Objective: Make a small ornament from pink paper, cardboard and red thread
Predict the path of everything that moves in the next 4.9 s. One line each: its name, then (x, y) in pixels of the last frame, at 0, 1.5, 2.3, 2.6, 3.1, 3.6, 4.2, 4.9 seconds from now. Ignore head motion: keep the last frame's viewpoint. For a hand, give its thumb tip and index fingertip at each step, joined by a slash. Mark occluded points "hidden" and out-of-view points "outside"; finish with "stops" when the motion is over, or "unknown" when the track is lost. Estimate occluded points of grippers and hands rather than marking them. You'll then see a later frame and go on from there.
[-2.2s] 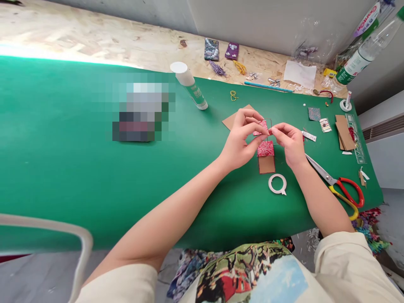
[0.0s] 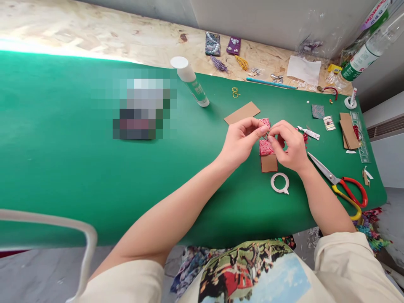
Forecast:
thin dark red thread: (268, 135) (268, 137) (266, 137) (264, 140) (264, 139) (269, 132) (273, 128) (268, 128)
left hand: (276, 127)/(266, 133) (273, 131)/(262, 139) (269, 132)/(263, 130) (274, 139)/(259, 127) (271, 131)/(256, 128) (274, 131)/(259, 127) (265, 128)/(264, 128) (244, 105)/(236, 104)
right hand: (270, 136)/(270, 143) (268, 139)/(271, 146) (269, 136)/(272, 142) (266, 139)/(265, 141) (265, 138)/(268, 141) (272, 129)/(274, 134) (279, 127)/(280, 129) (275, 128)/(279, 131)

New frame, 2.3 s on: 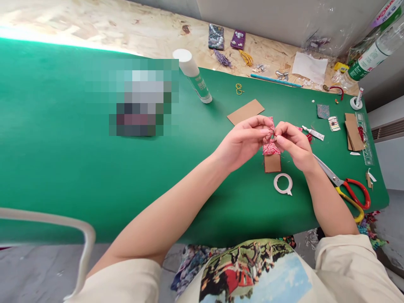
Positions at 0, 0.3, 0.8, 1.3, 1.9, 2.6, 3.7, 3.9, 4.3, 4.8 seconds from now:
thin dark red thread: (273, 137) (270, 140) (270, 139) (275, 132) (279, 128) (274, 128) stops
left hand: (276, 132)/(269, 130) (282, 139)/(265, 126) (279, 131)/(262, 127) (282, 131)/(266, 126) (271, 128)/(270, 127) (250, 103)/(242, 102) (284, 137)/(272, 135) (282, 134)/(273, 134) (280, 130)/(273, 136) (275, 130)/(274, 134)
right hand: (276, 136)/(277, 142) (272, 139)/(270, 141) (271, 138)/(273, 140) (279, 129)/(280, 134) (286, 127)/(286, 129) (282, 128)/(285, 131) (275, 133)/(271, 126) (274, 133)/(272, 131) (278, 131)/(272, 133) (273, 130)/(273, 131)

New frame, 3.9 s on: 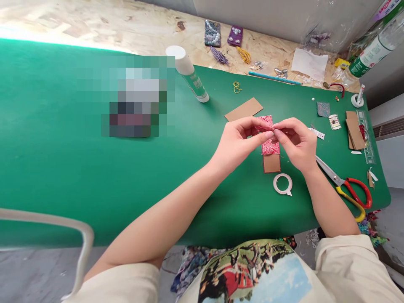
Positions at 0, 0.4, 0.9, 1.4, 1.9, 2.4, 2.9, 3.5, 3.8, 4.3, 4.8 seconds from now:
left hand: (281, 133)/(271, 133) (279, 129)/(272, 136) (274, 129)/(272, 133) (271, 132)/(268, 138) (271, 133)/(269, 139) (267, 130)/(262, 132) (278, 136)/(273, 126) (281, 136)/(263, 128) (287, 146)/(262, 130) (278, 136)/(270, 131) (277, 135)/(269, 136)
right hand: (273, 132)/(270, 131) (277, 131)/(271, 132) (272, 129)/(272, 130) (270, 135)/(271, 135) (275, 138)/(276, 138) (283, 133)/(282, 135) (275, 134)/(276, 138) (282, 123)/(278, 131) (290, 119)/(283, 121) (283, 122)/(284, 127) (274, 129)/(271, 135)

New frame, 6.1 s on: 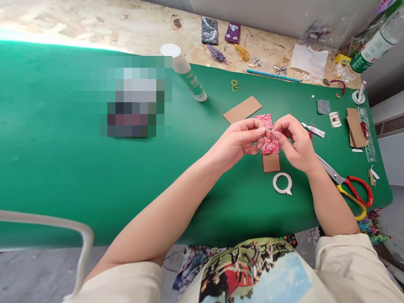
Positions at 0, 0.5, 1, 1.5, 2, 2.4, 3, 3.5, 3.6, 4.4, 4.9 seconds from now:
thin dark red thread: (268, 136) (269, 137) (267, 137) (269, 139) (268, 138) (267, 140) (271, 147) (275, 151) (275, 151) (270, 146) (268, 143)
left hand: (275, 136)/(263, 134) (276, 140)/(267, 133) (271, 137)/(264, 132) (278, 136)/(265, 138) (278, 134)/(261, 139) (277, 131)/(258, 140) (289, 135)/(255, 150) (284, 139)/(253, 154) (283, 140)/(253, 154) (265, 126)/(249, 143) (267, 128)/(253, 144)
right hand: (273, 131)/(273, 138) (272, 132)/(272, 136) (271, 133)/(269, 137) (270, 134)/(269, 138) (269, 138)/(267, 142) (268, 136)/(270, 143) (274, 140)/(280, 153) (276, 140)/(284, 154) (276, 140)/(284, 154) (274, 127)/(269, 136) (265, 137)/(267, 139)

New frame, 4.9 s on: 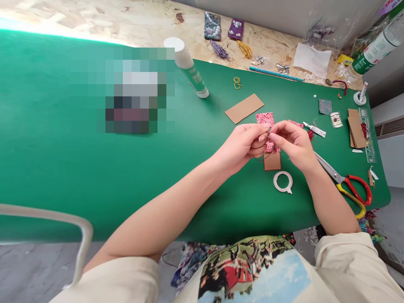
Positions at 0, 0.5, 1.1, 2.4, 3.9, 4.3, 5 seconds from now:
left hand: (269, 126)/(255, 142) (278, 133)/(259, 143) (290, 134)/(265, 145) (280, 127)/(259, 145) (280, 127)/(261, 143) (285, 133)/(265, 146) (285, 141)/(262, 150)
right hand: (268, 135)/(269, 137) (269, 134)/(270, 136) (270, 137)/(273, 139) (261, 144)/(266, 143) (270, 136)/(268, 144) (270, 137)/(269, 146) (276, 139)/(282, 149)

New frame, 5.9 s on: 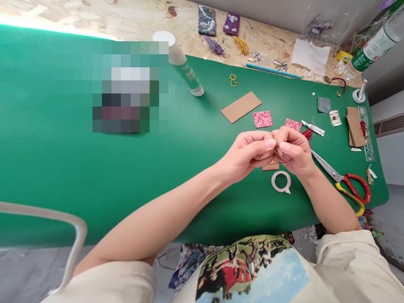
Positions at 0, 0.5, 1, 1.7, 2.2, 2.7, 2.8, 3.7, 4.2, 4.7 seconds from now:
thin dark red thread: (278, 152) (278, 152) (276, 140) (273, 134) (273, 134) (273, 133) (273, 133) (274, 134) (272, 132) (268, 139)
left hand: (285, 148)/(257, 156) (288, 145)/(257, 159) (282, 131)/(265, 147) (282, 131)/(264, 140) (286, 132)/(268, 137) (288, 134)/(266, 138) (288, 134)/(265, 138) (285, 133)/(267, 136) (284, 135)/(269, 137) (268, 136)/(261, 145)
right hand: (277, 144)/(284, 153) (279, 144)/(287, 156) (279, 135)/(278, 148) (273, 138)/(274, 144) (272, 137)/(274, 140) (272, 136)/(270, 141) (272, 135)/(271, 142) (277, 133)/(275, 139) (273, 133)/(272, 140) (268, 138)/(268, 146)

